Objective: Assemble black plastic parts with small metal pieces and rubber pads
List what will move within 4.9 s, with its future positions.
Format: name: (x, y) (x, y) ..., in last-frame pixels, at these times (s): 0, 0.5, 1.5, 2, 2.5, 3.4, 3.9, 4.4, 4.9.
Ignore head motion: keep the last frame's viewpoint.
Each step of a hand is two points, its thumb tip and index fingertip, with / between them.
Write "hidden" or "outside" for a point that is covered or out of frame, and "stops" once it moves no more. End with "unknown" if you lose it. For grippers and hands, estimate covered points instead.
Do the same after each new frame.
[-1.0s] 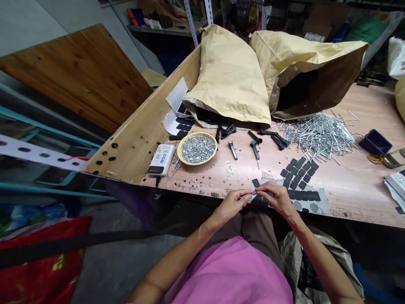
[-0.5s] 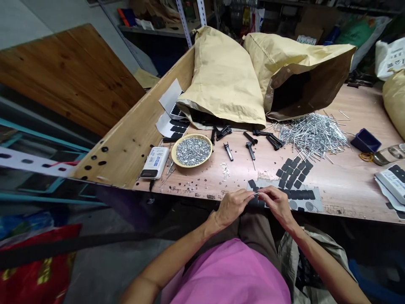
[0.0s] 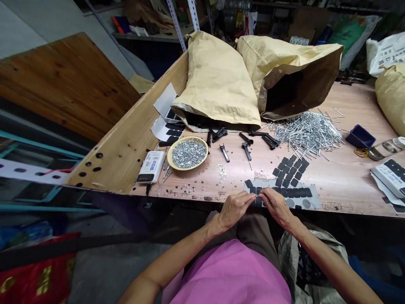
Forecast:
black plastic part with metal rod: (247, 152) (247, 152) (250, 148) (247, 151) (266, 163) (264, 167) (262, 168) (261, 171) (241, 171)
thin metal rod: (258, 196) (259, 184) (281, 178) (288, 176) (289, 179) (286, 175) (284, 174) (285, 172) hidden
left hand: (254, 199)/(258, 199) (260, 184)/(262, 187) (250, 162)/(256, 164) (254, 162)/(257, 165) (270, 168)/(272, 169) (267, 169)/(268, 170) (265, 170)/(268, 171) (265, 171)/(267, 173) (243, 170)/(247, 167)
right hand: (260, 196)/(257, 199) (265, 186)/(260, 192) (302, 165)/(300, 170) (297, 174)/(292, 177) (296, 179)/(291, 183) (302, 165)/(300, 166) (292, 171)/(290, 174) (288, 175)/(287, 176) (323, 221)/(324, 226)

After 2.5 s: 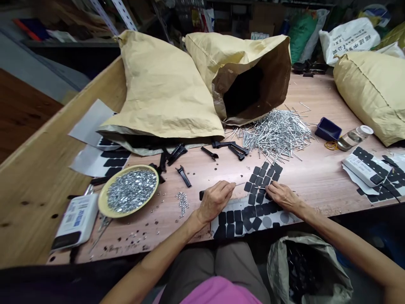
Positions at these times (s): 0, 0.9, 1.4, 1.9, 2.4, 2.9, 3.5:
black plastic part with metal rod: (218, 192) (210, 202) (208, 204) (207, 209) (179, 214) (116, 243) (127, 238)
thin metal rod: (264, 188) (260, 185) (258, 183) (259, 181) hidden hidden hidden
left hand: (233, 188)/(237, 187) (226, 194)/(230, 193) (225, 194)/(230, 194) (224, 197)/(229, 197) (194, 202)/(201, 196) (146, 224)/(156, 210) (161, 221)/(171, 211)
right hand: (270, 188)/(266, 192) (275, 170)/(274, 171) (266, 179)/(265, 182) (262, 185)/(262, 186) (303, 237)/(305, 240) (193, 206)/(193, 206) (181, 199)/(183, 201)

